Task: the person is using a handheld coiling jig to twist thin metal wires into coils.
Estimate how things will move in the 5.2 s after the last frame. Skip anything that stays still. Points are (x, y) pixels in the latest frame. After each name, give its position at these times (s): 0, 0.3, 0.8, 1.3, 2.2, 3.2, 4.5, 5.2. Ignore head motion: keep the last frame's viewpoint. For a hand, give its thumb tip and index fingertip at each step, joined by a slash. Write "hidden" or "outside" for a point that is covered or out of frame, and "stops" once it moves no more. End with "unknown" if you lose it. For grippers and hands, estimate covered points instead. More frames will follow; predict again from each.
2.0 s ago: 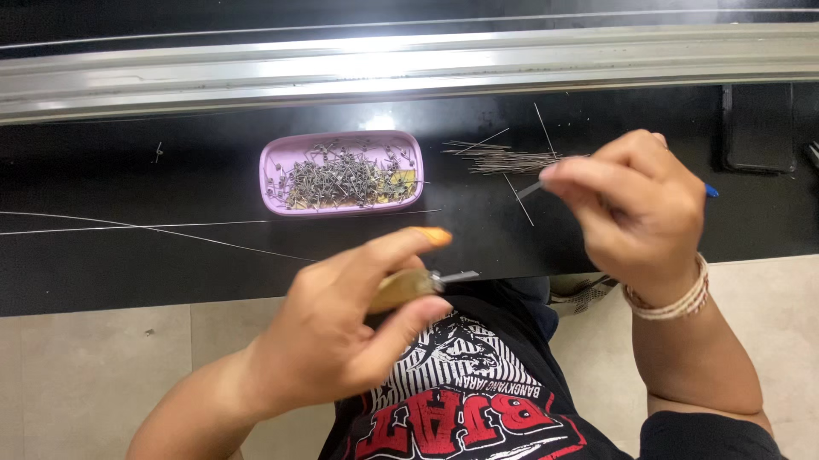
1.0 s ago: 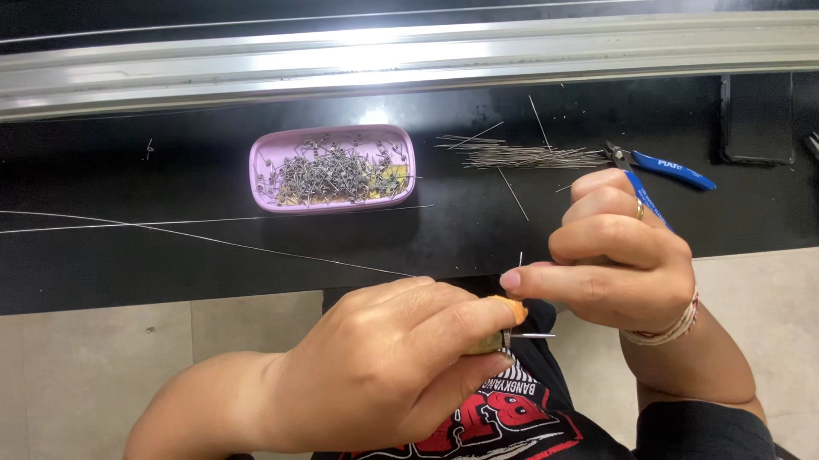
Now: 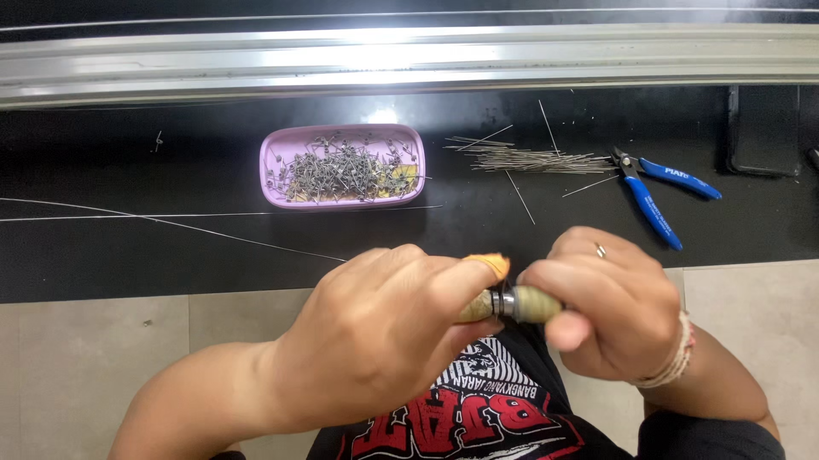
wooden-handled coiling mandrel with metal pin: (475, 307) (453, 289) (451, 279) (380, 254) (277, 218) (477, 316) (435, 287) (473, 317)
wooden winding tool with metal collar: (534, 304) (513, 287) (523, 288) (519, 283) (578, 187) hidden (587, 192) (599, 215)
short thin metal wire: (500, 294) (481, 257) (486, 276) (492, 295) hidden hidden hidden hidden
short thin metal wire: hidden hidden hidden hidden hidden (565, 249) (537, 172) (542, 165)
left hand: (493, 314)/(493, 276) (469, 289)/(486, 280) (471, 281)/(479, 270) (473, 280)/(478, 268) (272, 213)/(332, 174) (506, 349)/(512, 265) (467, 305)/(458, 229) (504, 349)/(510, 268)
right hand: (549, 332)/(526, 290) (543, 339)/(512, 291) (535, 313)/(511, 284) (535, 309)/(521, 293) (550, 185)/(548, 168) (602, 206)/(567, 236) (543, 163)/(540, 166) (587, 221)/(542, 245)

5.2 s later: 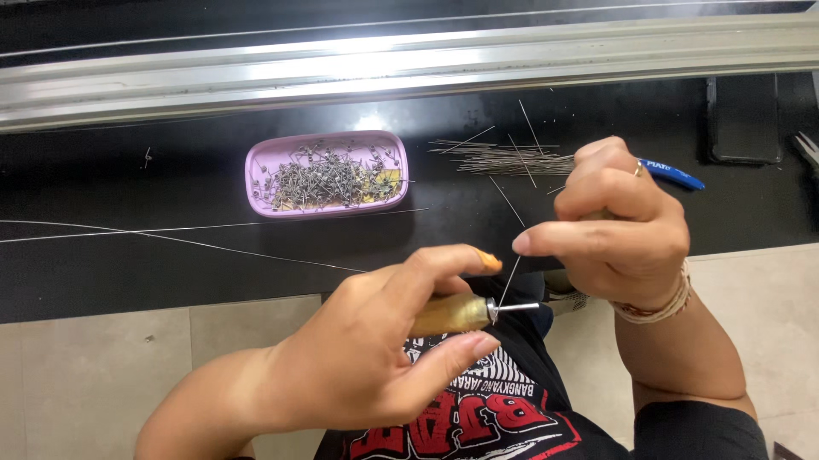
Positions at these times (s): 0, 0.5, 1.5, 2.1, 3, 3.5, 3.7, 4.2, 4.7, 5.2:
wooden-handled coiling mandrel with metal pin: (452, 314) (474, 336) (460, 330) (436, 296) (438, 285) (422, 270) (318, 242) (298, 225) (337, 259) (426, 288)
wooden winding tool with metal collar: (576, 209) (585, 234) (527, 318) (497, 302) (507, 293) (576, 216) (574, 181) (578, 185) (611, 186) (624, 191)
short thin metal wire: (513, 271) (511, 292) (481, 291) (479, 298) (476, 307) hidden hidden hidden hidden hidden
pair of thin metal wires: hidden hidden hidden hidden hidden hidden hidden hidden (539, 162) (550, 217)
left hand: (483, 345)/(486, 265) (500, 353)/(507, 309) (476, 345)/(475, 301) (448, 297)/(461, 284) (453, 289)/(465, 276) (428, 284)/(413, 263) (336, 246)/(355, 230) (307, 221)/(300, 171) (369, 257)/(337, 192) (461, 305)/(456, 234)
right hand: (560, 215)/(520, 241) (546, 242)/(511, 264) (527, 330)/(535, 312) (515, 335)/(512, 325) (517, 313)/(508, 295) (568, 225)/(561, 202) (555, 182)/(548, 161) (541, 165)/(537, 168) (553, 149)/(555, 152) (592, 183)/(586, 181)

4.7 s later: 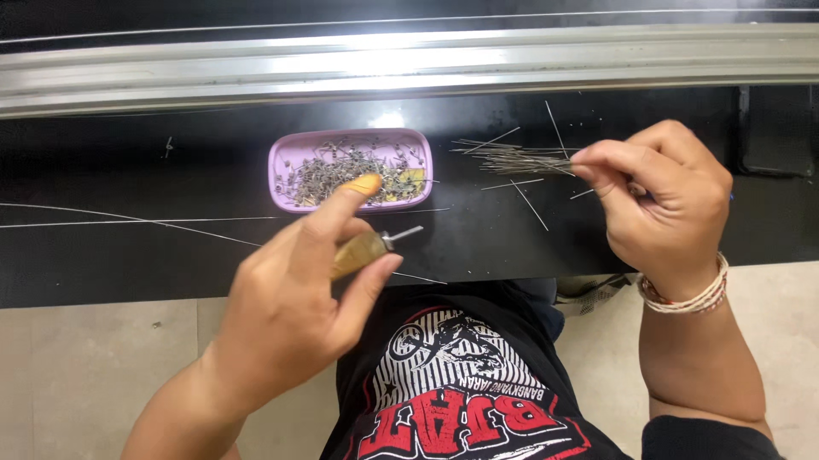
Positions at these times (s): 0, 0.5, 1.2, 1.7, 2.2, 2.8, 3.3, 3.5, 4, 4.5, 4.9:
wooden-handled coiling mandrel with metal pin: (358, 253) (448, 286) (428, 284) (430, 284) (480, 321) (498, 333) (488, 322) (481, 319) (468, 306) (467, 294) (468, 293)
wooden winding tool with metal collar: (637, 190) (656, 196) (615, 189) (623, 211) (635, 247) (597, 276) (580, 314) (544, 308) (540, 309) (541, 297) (543, 298)
pair of thin metal wires: (563, 162) (576, 219) hidden hidden hidden hidden hidden hidden hidden hidden hidden
short thin metal wire: hidden hidden hidden (528, 175) (539, 287) (522, 286) (505, 278) (502, 279) (488, 286) (488, 281) (487, 278)
left hand: (390, 252)/(363, 186) (482, 305)/(482, 233) (458, 301)/(447, 232) (459, 302)/(452, 232) (512, 354)/(521, 281) (515, 346)/(519, 310) (504, 332)/(499, 293) (498, 335)/(495, 292) (493, 298)/(497, 297) (492, 296)/(498, 283) (490, 293)/(503, 280)
right hand: (578, 149)/(581, 153) (623, 187)/(616, 185) (574, 172)/(572, 151) (558, 161)/(554, 158) (572, 249)/(542, 268) (556, 272)/(563, 277) (561, 334)/(557, 282) (547, 333)/(550, 320) (578, 326)/(533, 303) (567, 324)/(527, 278) (587, 315)/(526, 280)

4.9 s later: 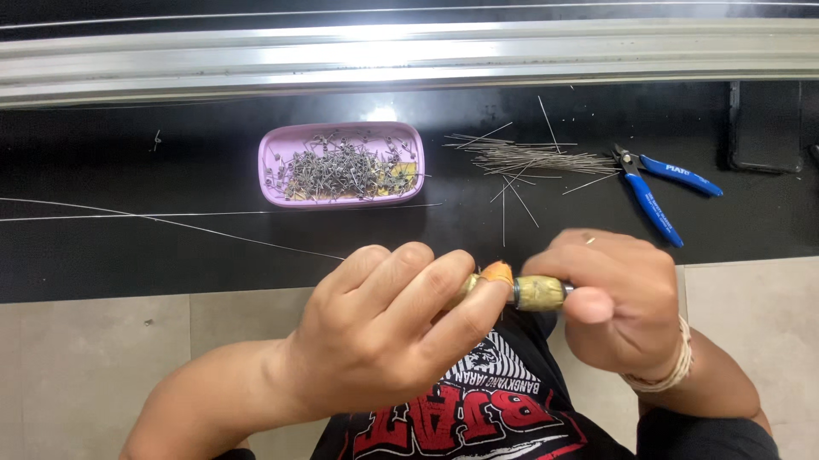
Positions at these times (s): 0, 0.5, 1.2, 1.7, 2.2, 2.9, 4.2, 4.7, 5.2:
wooden-handled coiling mandrel with metal pin: (465, 287) (471, 279) (281, 208) (415, 291) (485, 333) (494, 324) (459, 283) (454, 278) (423, 268)
wooden winding tool with metal collar: (539, 293) (543, 274) (590, 191) (631, 194) (611, 241) (578, 316) (523, 287) (525, 285) (577, 214)
short thin metal wire: hidden hidden (519, 180) (542, 192) (534, 294) (505, 277) hidden hidden (435, 261)
left hand: (487, 288)/(499, 274) (469, 279)/(462, 264) (265, 209)/(333, 159) (453, 310)/(446, 234) (513, 363)/(530, 302) (501, 336)/(502, 293) (482, 284)/(491, 277) (472, 279)/(482, 269) (423, 270)/(408, 258)
right hand: (583, 308)/(522, 275) (546, 289)/(534, 246) (552, 169)/(550, 169) (569, 165)/(571, 175) (569, 235)/(541, 263) (567, 336)/(568, 290) (560, 324)/(519, 296) (528, 313)/(523, 288) (571, 232)/(557, 204)

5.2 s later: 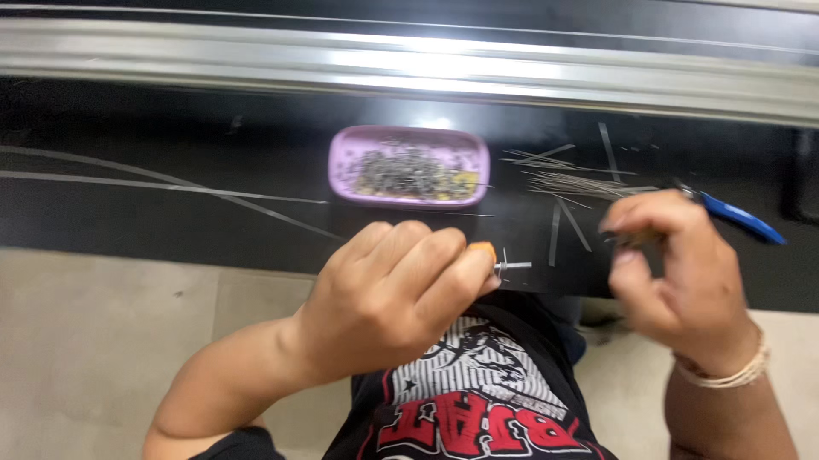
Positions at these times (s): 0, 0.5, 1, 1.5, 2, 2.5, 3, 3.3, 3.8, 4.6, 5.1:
wooden-handled coiling mandrel with metal pin: (491, 268) (355, 210) (443, 251) (529, 322) (559, 352) (547, 335) (535, 340) (530, 307) (537, 296) (442, 245) (394, 220)
wooden winding tool with metal collar: (633, 238) (636, 218) (654, 220) (648, 251) (639, 290) (628, 341) (592, 347) (597, 319) (598, 311) (587, 302) (628, 216)
short thin metal wire: hidden hidden (583, 185) (603, 300) (592, 293) (564, 290) (554, 286) (550, 284) hidden hidden hidden
left hand: (492, 270)/(478, 257) (336, 206)/(411, 169) (448, 259)/(462, 216) (560, 361)/(581, 291) (571, 364)/(590, 333) (561, 353)/(564, 308) (553, 359)/(560, 314) (564, 307)/(563, 305) (556, 301)/(562, 289) (541, 302)/(546, 283) (398, 221)/(443, 208)
right hand: (625, 255)/(614, 225) (606, 203)/(602, 203) (616, 191)/(612, 193) (661, 253)/(609, 275) (630, 284)/(578, 297) (611, 350)/(619, 318) (592, 373)/(594, 351) (642, 346)/(586, 316) (633, 340)/(581, 295) (608, 329)/(578, 283) (595, 210)/(600, 184)

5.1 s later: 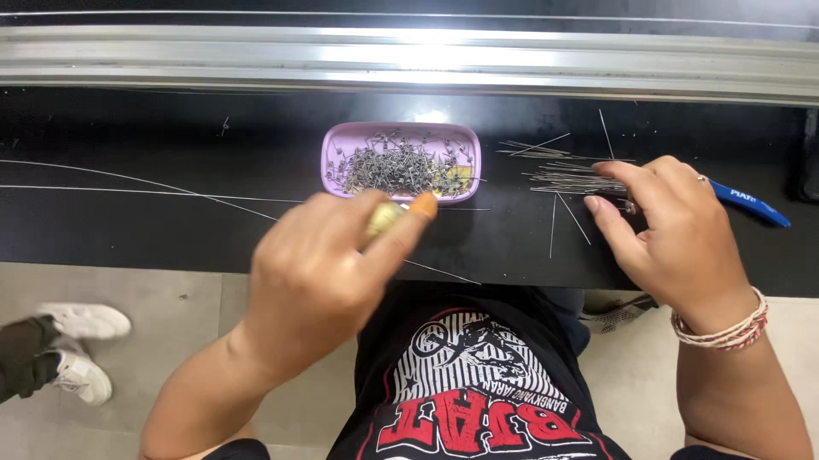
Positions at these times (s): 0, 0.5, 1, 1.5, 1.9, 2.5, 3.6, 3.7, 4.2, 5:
wooden-handled coiling mandrel with metal pin: (383, 220) (416, 236) (542, 329) (563, 344) (551, 324) (540, 306) (522, 282) (509, 274) (446, 239) (471, 282)
wooden winding tool with metal collar: (630, 206) (658, 211) (662, 249) (668, 303) (631, 330) (605, 320) (587, 301) (576, 298) (655, 214) (699, 225)
short thin metal wire: hidden (587, 179) (594, 300) (584, 301) (568, 283) (557, 287) hidden hidden hidden hidden
left hand: (387, 221)/(432, 206) (434, 243)/(431, 189) (570, 366)/(591, 298) (572, 358)/(586, 323) (564, 339)/(565, 300) (573, 309)/(567, 306) (539, 291)/(550, 275) (540, 289)/(547, 276) (465, 257)/(468, 238) (507, 304)/(512, 230)
right hand: (596, 200)/(600, 174) (619, 179)/(616, 184) (658, 266)/(599, 279) (621, 294)/(630, 300) (613, 346)/(617, 296) (653, 341)/(591, 318) (598, 333)/(581, 294) (609, 326)/(583, 297) (634, 224)/(634, 202) (637, 189)/(638, 191)

